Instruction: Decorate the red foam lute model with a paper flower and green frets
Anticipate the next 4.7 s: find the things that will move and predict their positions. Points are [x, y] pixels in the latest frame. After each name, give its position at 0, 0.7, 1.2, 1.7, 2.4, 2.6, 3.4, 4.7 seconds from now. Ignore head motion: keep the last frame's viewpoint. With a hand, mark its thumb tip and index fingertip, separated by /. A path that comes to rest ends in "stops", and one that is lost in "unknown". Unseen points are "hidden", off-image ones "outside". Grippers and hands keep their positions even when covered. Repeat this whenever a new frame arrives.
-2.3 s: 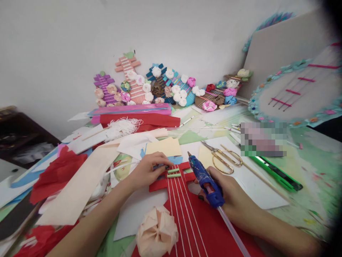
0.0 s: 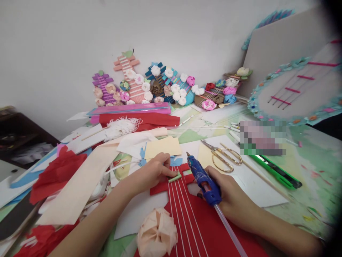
blue hot glue gun: [204, 181] [209, 177] [222, 169] [232, 176] [227, 183] [226, 181] [226, 182] [229, 182]
small green fret strip: [175, 178] [175, 178] [178, 174] [173, 161] [179, 168] [178, 170] [177, 168] [180, 172]
left hand: [174, 173]/[174, 178] [171, 172]/[174, 174] [173, 176]/[175, 177] [171, 165]/[171, 158] [178, 174]/[182, 157] [179, 182]/[181, 158] [178, 180]/[178, 157] [179, 184]/[182, 160]
right hand: [198, 188]/[207, 190] [201, 188]/[209, 187] [212, 180]/[210, 177] [220, 192]/[214, 191] [216, 198]/[209, 191] [215, 197]/[208, 188] [215, 196]/[208, 186] [217, 197]/[214, 193]

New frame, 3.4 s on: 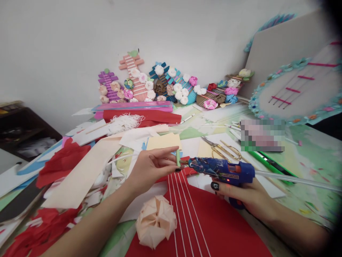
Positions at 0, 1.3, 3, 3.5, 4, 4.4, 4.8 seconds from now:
blue hot glue gun: [224, 171] [227, 170] hidden hidden outside stops
small green fret strip: [178, 158] [180, 162] [170, 149] [171, 151] [173, 153] [180, 162] [183, 163]
left hand: [179, 169]/[179, 148] [179, 172]/[182, 152] [174, 159]/[169, 141] [174, 163]/[171, 143] [174, 164]/[174, 143] [184, 174]/[182, 152] [186, 174]/[184, 153]
right hand: [213, 182]/[207, 175] [215, 183]/[212, 182] unknown

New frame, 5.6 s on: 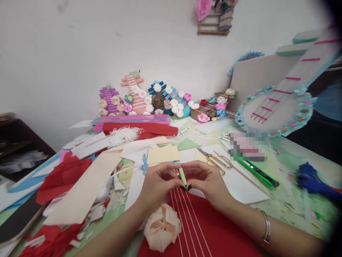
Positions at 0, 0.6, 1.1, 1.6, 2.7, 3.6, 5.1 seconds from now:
red foam lute model: [191, 225] [191, 225] [191, 225] [189, 224] [194, 225] [195, 223] [180, 151]
small green fret strip: [183, 176] [183, 178] [183, 177] [198, 155] [196, 160] [194, 165] [183, 118]
left hand: [184, 182]/[183, 169] [184, 184]/[179, 172] [184, 184]/[176, 172] [163, 168]/[155, 172] [192, 167]/[181, 172] [190, 171]/[184, 174] [161, 104]/[145, 95]
right hand: [184, 186]/[183, 168] [184, 188]/[180, 169] [185, 190]/[181, 170] [199, 163]/[199, 151] [196, 165]/[199, 157] [193, 171]/[195, 163] [181, 128]/[190, 116]

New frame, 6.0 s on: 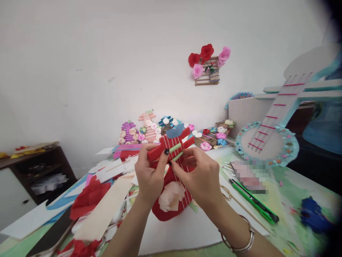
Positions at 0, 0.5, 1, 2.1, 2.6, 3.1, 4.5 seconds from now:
red foam lute model: [174, 178] [174, 177] [173, 177] [171, 176] [180, 175] stops
small green fret strip: [178, 156] [177, 156] [176, 156] [175, 154] [171, 146] [176, 148] [176, 150]
left hand: [167, 152]/[161, 148] [165, 151]/[162, 149] [165, 151]/[162, 149] [164, 148]/[162, 147] [160, 141]/[158, 140] [170, 147]/[163, 141] [172, 151]/[165, 143]
right hand: [175, 161]/[182, 157] [176, 159]/[180, 154] [177, 158]/[178, 152] [174, 158]/[178, 150] [188, 147]/[187, 151] [184, 146]/[186, 156] [183, 148]/[191, 164]

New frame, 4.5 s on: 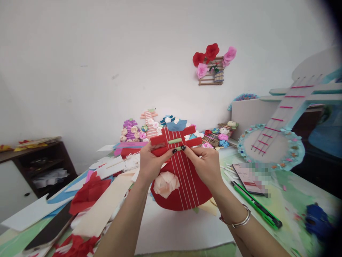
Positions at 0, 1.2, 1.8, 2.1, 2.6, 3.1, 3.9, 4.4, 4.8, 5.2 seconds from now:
red foam lute model: [182, 175] [182, 175] [182, 175] [181, 176] [178, 177] [178, 177] [176, 170] [189, 158] [187, 155] [178, 161]
small green fret strip: [178, 149] [178, 146] [178, 146] [178, 146] [179, 150] [178, 149] [168, 140] hidden hidden hidden
left hand: [174, 150]/[167, 141] [171, 148]/[169, 142] [174, 152]/[169, 141] [173, 150]/[168, 141] [176, 153]/[175, 143] [176, 151]/[173, 143] [164, 145]/[162, 143] [145, 143]/[143, 143] [141, 145]/[137, 151] [155, 149]/[154, 151]
right hand: [186, 147]/[194, 164] [188, 146]/[187, 158] [188, 147]/[187, 158] [191, 146]/[191, 152] [187, 150]/[180, 149] [190, 149]/[182, 145] [194, 158]/[192, 156] [206, 150]/[207, 148] [203, 155]/[202, 154] [189, 166]/[189, 161]

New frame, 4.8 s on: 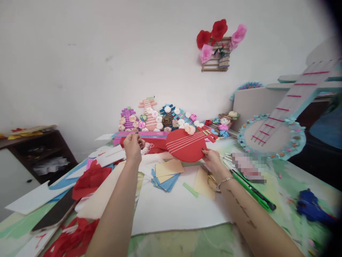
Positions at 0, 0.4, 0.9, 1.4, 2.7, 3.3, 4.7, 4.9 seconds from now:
red foam lute model: [189, 144] [180, 150] [174, 152] [172, 155] [179, 158] stops
pale yellow paper sheet: [169, 168] [169, 168] [169, 168] [169, 168] [178, 180] [197, 197] [182, 202] [180, 201]
gold-handled scissors: [213, 181] [213, 181] [213, 181] [213, 181] [213, 181] [213, 181] [213, 181] [221, 194]
left hand: [141, 133]/[137, 139] [155, 138]/[154, 140] [159, 143]/[157, 148] [163, 177]/[165, 178] [159, 175]/[160, 178] [170, 175]/[171, 175] [171, 176]/[171, 173] [170, 176]/[169, 172]
right hand: [204, 144]/[203, 144] [189, 155]/[189, 151] [192, 152]/[190, 151] [188, 162]/[184, 161] [195, 195]/[186, 183] [191, 177]/[187, 168] [214, 168]/[210, 165] [219, 178]/[219, 176]

